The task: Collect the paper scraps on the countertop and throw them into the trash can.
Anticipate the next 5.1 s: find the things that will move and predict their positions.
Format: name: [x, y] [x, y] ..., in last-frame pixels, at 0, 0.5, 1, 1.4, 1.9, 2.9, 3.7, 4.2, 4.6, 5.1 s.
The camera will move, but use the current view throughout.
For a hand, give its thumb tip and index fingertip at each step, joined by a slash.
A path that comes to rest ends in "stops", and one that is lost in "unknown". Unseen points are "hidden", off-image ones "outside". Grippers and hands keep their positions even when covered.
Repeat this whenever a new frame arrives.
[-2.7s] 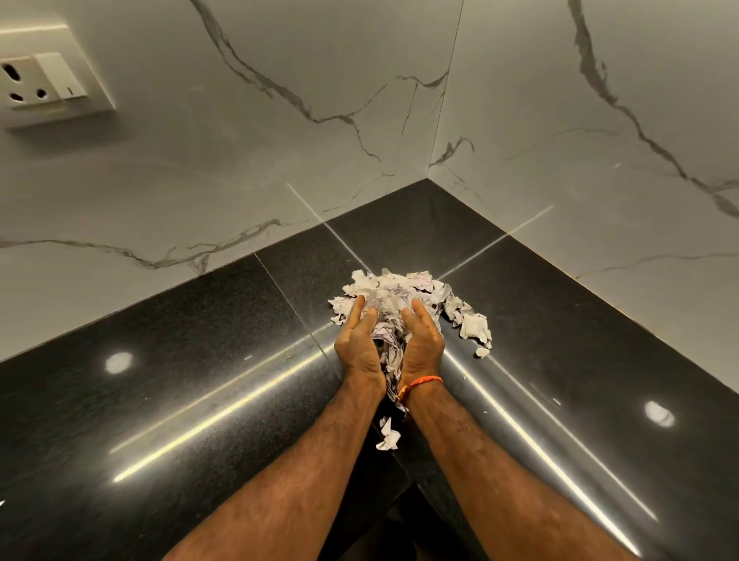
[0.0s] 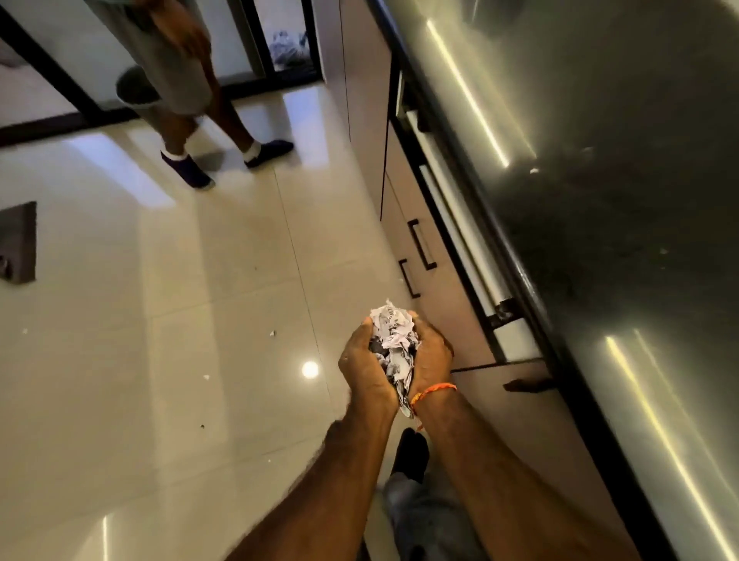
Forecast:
bunch of white paper scraps: [394, 341] [388, 359] stops
left hand: [382, 320]/[390, 322] [365, 341]/[375, 344] [355, 320]/[363, 329] [379, 307]/[368, 307] [576, 376]/[578, 327] outside outside unknown

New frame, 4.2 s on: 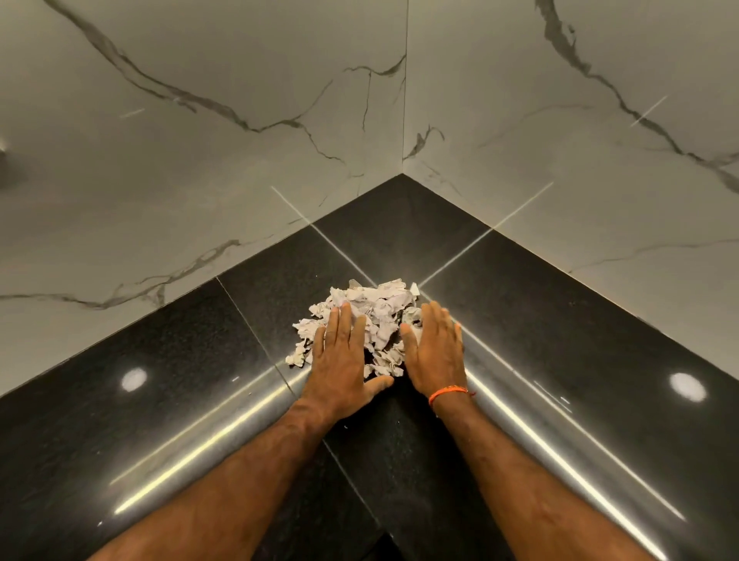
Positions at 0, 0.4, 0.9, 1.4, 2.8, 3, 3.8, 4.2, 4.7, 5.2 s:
bunch of white paper scraps: [372, 318] [358, 325] [356, 344] [348, 336] [325, 328] [300, 337] [22, 553] outside outside outside
left hand: [393, 376]/[357, 310] [365, 353]/[328, 301] [335, 329]/[296, 305] [346, 327]/[334, 310] [303, 311]/[307, 307] [275, 322]/[279, 317] outside outside unknown
right hand: [405, 324]/[427, 304] [381, 284]/[391, 288] [380, 291]/[388, 296] [359, 321]/[366, 310] [351, 295]/[323, 301] [322, 299]/[292, 309] outside outside unknown

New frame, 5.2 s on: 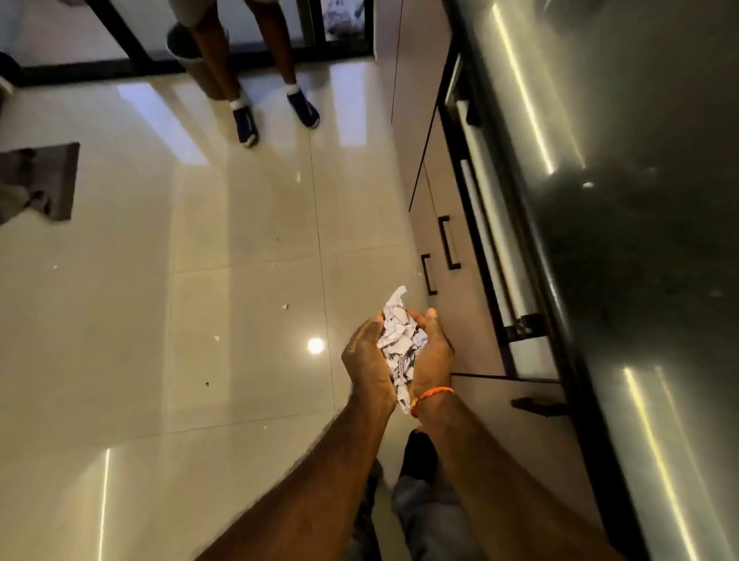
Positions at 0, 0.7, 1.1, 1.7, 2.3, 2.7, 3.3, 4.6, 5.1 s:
left hand: [386, 326]/[391, 320] [372, 332]/[379, 335] [370, 308]/[374, 313] [367, 312]/[343, 301] [564, 386]/[524, 313] outside outside outside outside
right hand: [411, 306]/[391, 312] [412, 324]/[396, 337] [405, 317]/[394, 326] [383, 320]/[387, 298] [589, 397]/[591, 366] outside outside unknown

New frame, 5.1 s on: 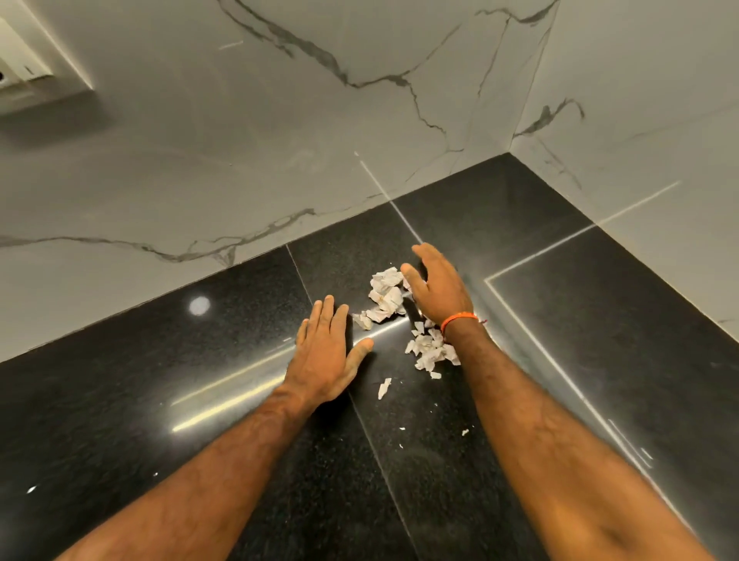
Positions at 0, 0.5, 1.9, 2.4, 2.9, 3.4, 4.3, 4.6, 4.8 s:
small bunch of white paper scraps: [404, 315] [395, 341] [314, 353] [294, 354] [290, 370] [274, 390] [287, 390] [298, 389] [289, 394]
left hand: [368, 338]/[341, 301] [359, 341]/[334, 303] [280, 321]/[291, 314] [261, 332]/[273, 326] [255, 354]/[266, 345] [230, 374]/[246, 370] [259, 364]/[288, 355] [249, 369]/[270, 366] [240, 375]/[260, 372]
right hand: [404, 268]/[414, 248] [400, 309]/[401, 296] [306, 294]/[290, 297] [318, 350]/[313, 339] [320, 373]/[349, 329] [312, 374]/[317, 372] [233, 373]/[258, 338] [398, 374]/[426, 362] [364, 376]/[406, 357]

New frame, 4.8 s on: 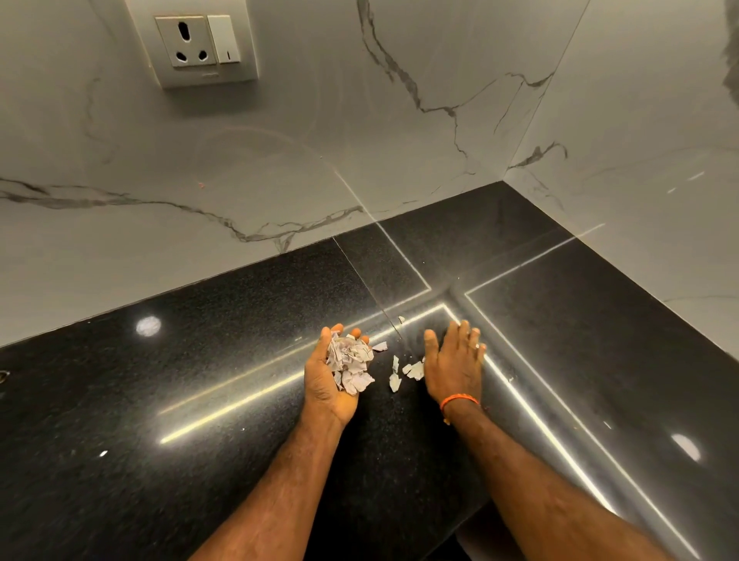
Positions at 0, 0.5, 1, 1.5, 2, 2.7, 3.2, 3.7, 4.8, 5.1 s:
small bunch of white paper scraps: [350, 362] [333, 367] [339, 368] [342, 374] [348, 378] [350, 370] [332, 370] [343, 376] [288, 412] [288, 417]
left hand: [332, 331]/[347, 330] [310, 338]/[327, 334] [316, 338]/[333, 335] [320, 343]/[338, 339] [327, 349]/[343, 346] [329, 339]/[345, 337] [309, 344]/[326, 338] [322, 349]/[337, 345] [253, 394]/[269, 381] [253, 400]/[269, 386]
right hand: [432, 334]/[458, 324] [370, 342]/[373, 318] [393, 367]/[415, 340] [380, 396]/[368, 359] [408, 368]/[393, 361] [409, 332]/[391, 317] [390, 379]/[382, 362] [387, 344]/[381, 349] [332, 362]/[333, 342] [311, 377]/[290, 361]

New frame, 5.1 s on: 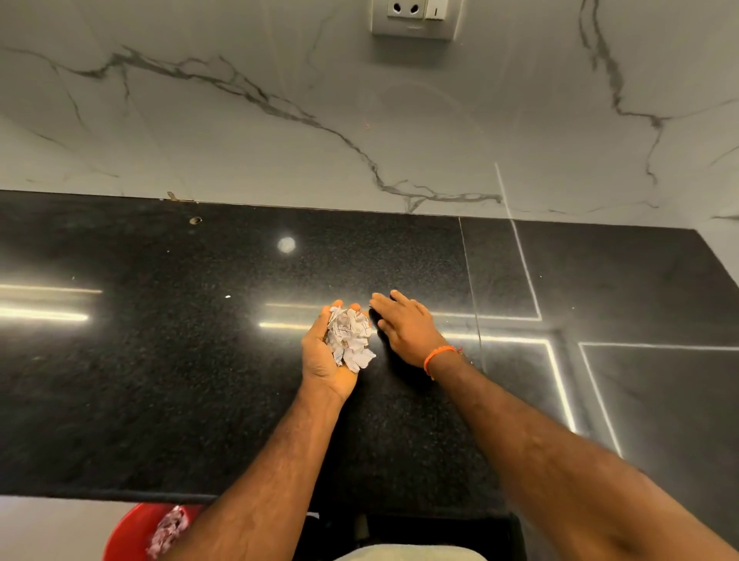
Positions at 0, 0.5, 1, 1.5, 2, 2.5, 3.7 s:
small bunch of white paper scraps: [350, 338] [374, 338] [365, 346] [367, 343] [360, 345] [320, 348] outside
left hand: [331, 311]/[346, 306] [357, 310]/[372, 308] [347, 319]/[362, 316] [349, 316]/[371, 311] [339, 319]/[355, 314] [295, 325]/[313, 316] outside
right hand: [382, 321]/[372, 300] [444, 342]/[430, 318] [421, 343]/[414, 342] [375, 311]/[363, 308] [405, 354]/[406, 352] [340, 311]/[347, 308] outside

